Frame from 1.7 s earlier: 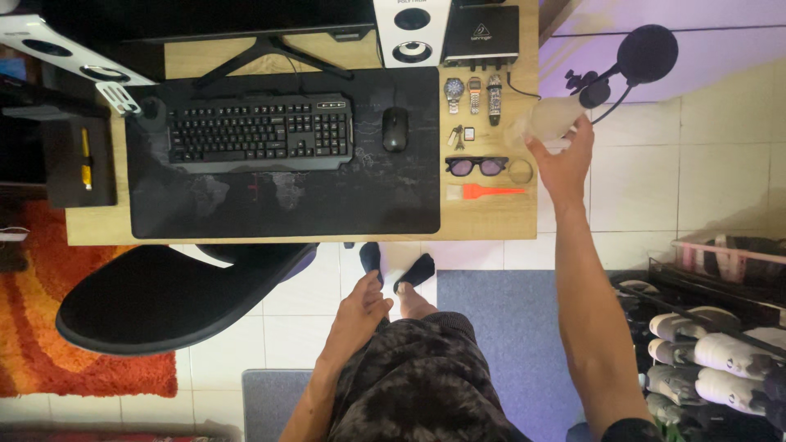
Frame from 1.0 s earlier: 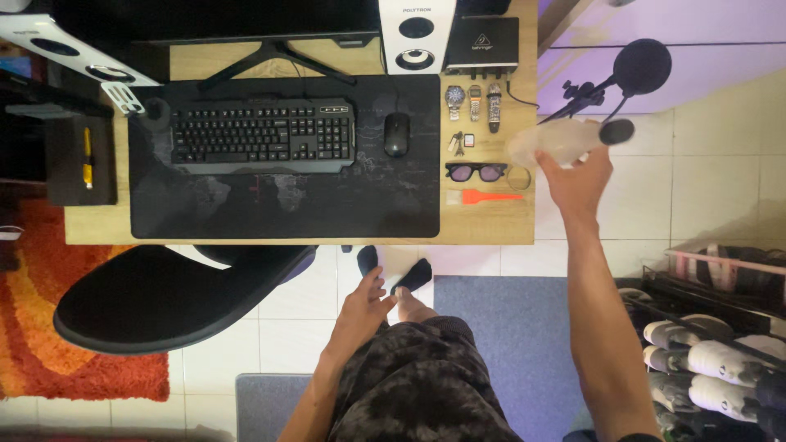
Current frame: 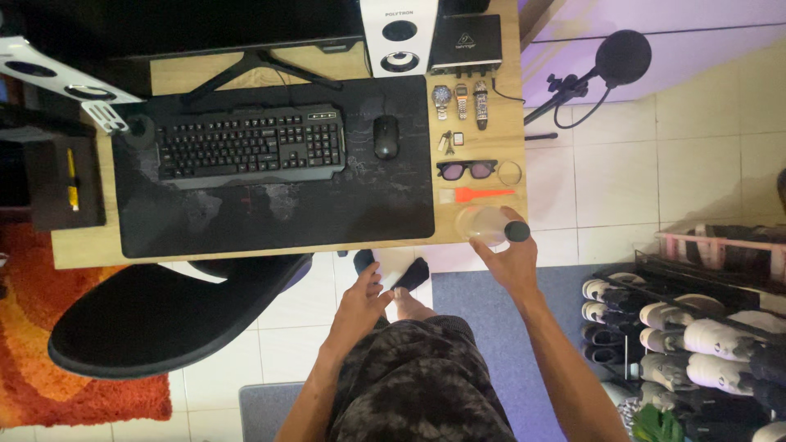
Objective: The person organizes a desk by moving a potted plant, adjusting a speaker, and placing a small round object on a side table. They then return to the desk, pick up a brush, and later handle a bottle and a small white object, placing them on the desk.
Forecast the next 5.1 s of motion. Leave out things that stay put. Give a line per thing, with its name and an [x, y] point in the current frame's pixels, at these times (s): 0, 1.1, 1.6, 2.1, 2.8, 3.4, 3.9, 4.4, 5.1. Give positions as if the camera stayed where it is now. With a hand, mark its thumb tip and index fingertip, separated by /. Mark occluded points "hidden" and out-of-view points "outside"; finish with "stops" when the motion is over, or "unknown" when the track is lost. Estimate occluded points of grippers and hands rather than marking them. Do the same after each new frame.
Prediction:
translucent bottle with black cap: [490, 226] [495, 232] [495, 232] [495, 232] [495, 232] [495, 232] [495, 232] [495, 232] [500, 239]
thin metal bangle: [510, 173] [510, 173] [510, 173] [515, 176] [527, 164] [511, 126] stops
left hand: [390, 293]/[376, 264] [397, 251]/[392, 222] [458, 220]/[449, 198] [447, 222]/[433, 203] [413, 246]/[397, 227] [410, 247]/[395, 228] [411, 246]/[396, 226] [409, 246]/[396, 225] [477, 260]/[482, 219]
right hand: [473, 242]/[505, 210] [502, 268]/[527, 246] [531, 220]/[544, 197] [510, 195]/[518, 166] [514, 176]/[529, 155] [500, 140]/[518, 119] [513, 139]/[523, 121] [526, 242]/[518, 208] [493, 268]/[503, 215]

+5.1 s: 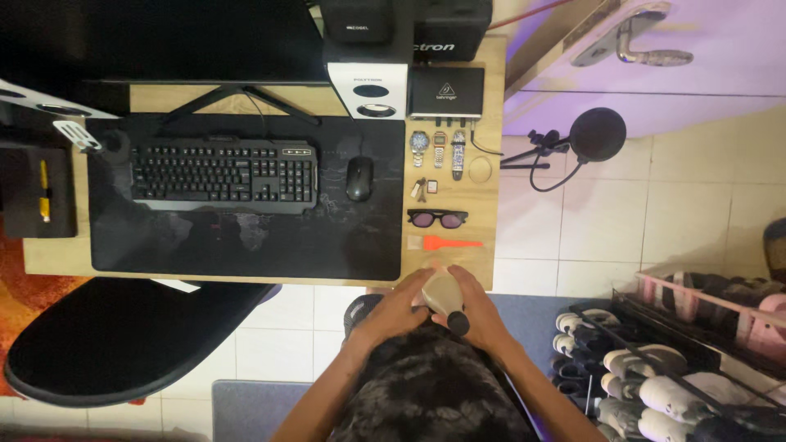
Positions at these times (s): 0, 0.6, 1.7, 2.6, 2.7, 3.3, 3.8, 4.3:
translucent bottle with black cap: [443, 295] [445, 301] [260, 427] outside outside outside outside outside
left hand: [422, 308]/[431, 269] [447, 325]/[449, 283] [284, 431]/[259, 396] outside outside outside outside outside
right hand: [436, 320]/[452, 268] [441, 318]/[453, 269] [309, 407]/[281, 354] outside outside outside outside outside

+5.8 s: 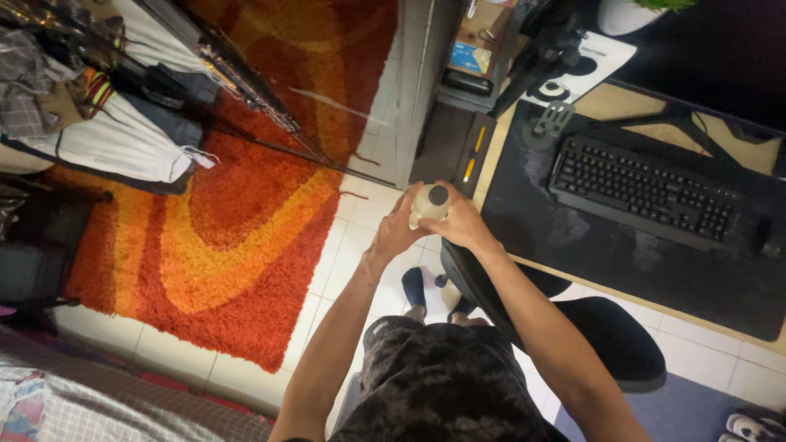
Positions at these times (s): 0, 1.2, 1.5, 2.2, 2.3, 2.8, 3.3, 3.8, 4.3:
left hand: [433, 230]/[417, 182] [413, 255]/[395, 222] [439, 294]/[432, 263] [462, 315]/[462, 279] [461, 312]/[461, 277] [467, 308]/[462, 276] [481, 313]/[474, 281] [515, 114]/[508, 80] [507, 74]/[502, 37]
right hand: [421, 224]/[437, 182] [455, 259]/[471, 226] [482, 294]/[498, 267] [485, 333]/[488, 312] [486, 334]/[488, 312] [496, 337]/[497, 314] [514, 343]/[513, 321] [517, 338]/[516, 315] [514, 163]/[517, 145]

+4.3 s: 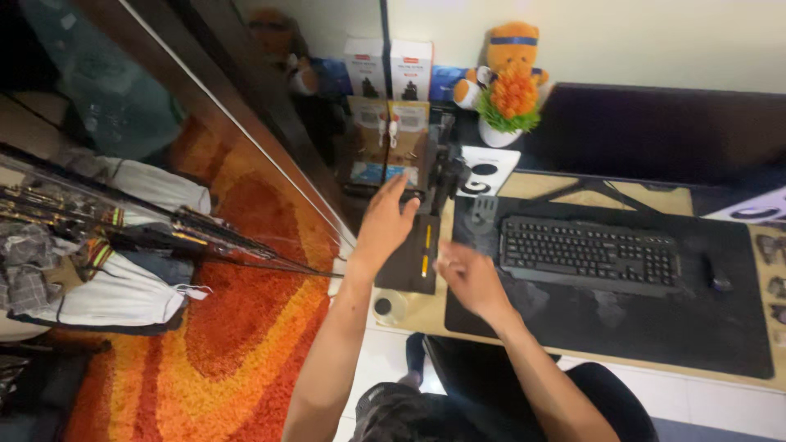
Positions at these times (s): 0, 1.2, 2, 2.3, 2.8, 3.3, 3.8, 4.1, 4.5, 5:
small pink hand sanitizer bottle with white cap and loop: [393, 130] [398, 137] [392, 136] [387, 141] [433, 212] outside outside outside outside outside
left hand: [414, 199]/[403, 174] [401, 216]/[401, 194] [404, 215]/[403, 192] [401, 224]/[399, 201] [421, 244]/[419, 201] [573, 441]/[585, 421] outside outside outside outside
right hand: [441, 265]/[442, 248] [398, 153]/[403, 149] [397, 146]/[398, 149] [393, 158]/[390, 161] [445, 243]/[437, 250] [614, 385]/[612, 421] outside outside outside outside

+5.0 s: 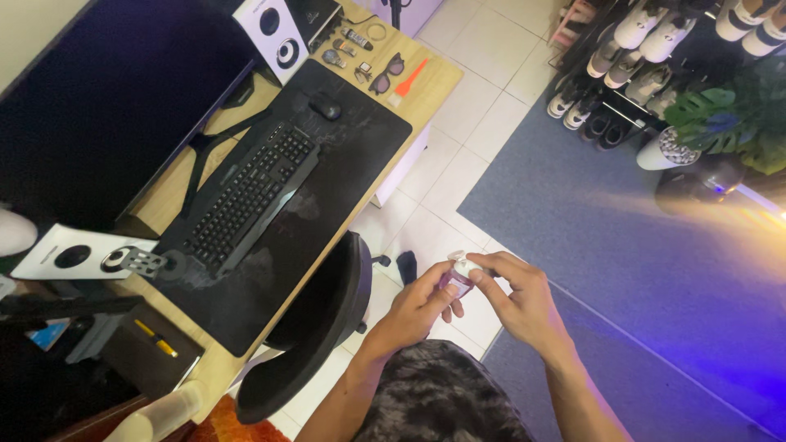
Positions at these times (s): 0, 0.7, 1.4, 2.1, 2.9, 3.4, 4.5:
small pink hand sanitizer bottle with white cap and loop: [461, 276] [460, 129] [442, 81] [437, 27] outside outside [395, 11]
left hand: [454, 286]/[464, 264] [464, 137]/[469, 130] [447, 76]/[451, 86] [438, 22]/[442, 33] [408, 8]/outside [415, 15]/outside [406, 19]/[395, 13]
right hand: [474, 274]/[470, 255] [472, 124]/[468, 113] [454, 66]/[448, 62] [445, 5]/[443, 15] outside/[370, 18] outside/[350, 22] outside/[347, 39]

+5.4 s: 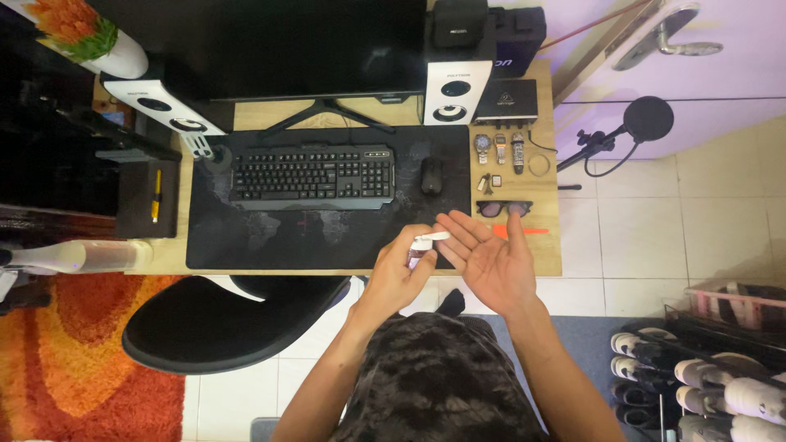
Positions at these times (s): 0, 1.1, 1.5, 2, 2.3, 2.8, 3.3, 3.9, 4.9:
small pink hand sanitizer bottle with white cap and loop: [420, 249] [483, 199] [513, 193] stops
left hand: [433, 252]/[431, 232] [481, 199]/[488, 187] [514, 187]/[515, 178] [509, 186]/[509, 180] [503, 182]/[504, 175] [501, 179]/[504, 172] [508, 202]/[509, 189] [521, 238]/[538, 229] [352, 239]/[399, 199]
right hand: [518, 211]/[452, 214] [603, 295]/[543, 276] [636, 327]/[578, 305] [642, 322]/[585, 301] [644, 318]/[588, 297] [641, 314]/[584, 296] [637, 309]/[582, 292] [565, 253]/[542, 231] [371, 186]/[385, 135]

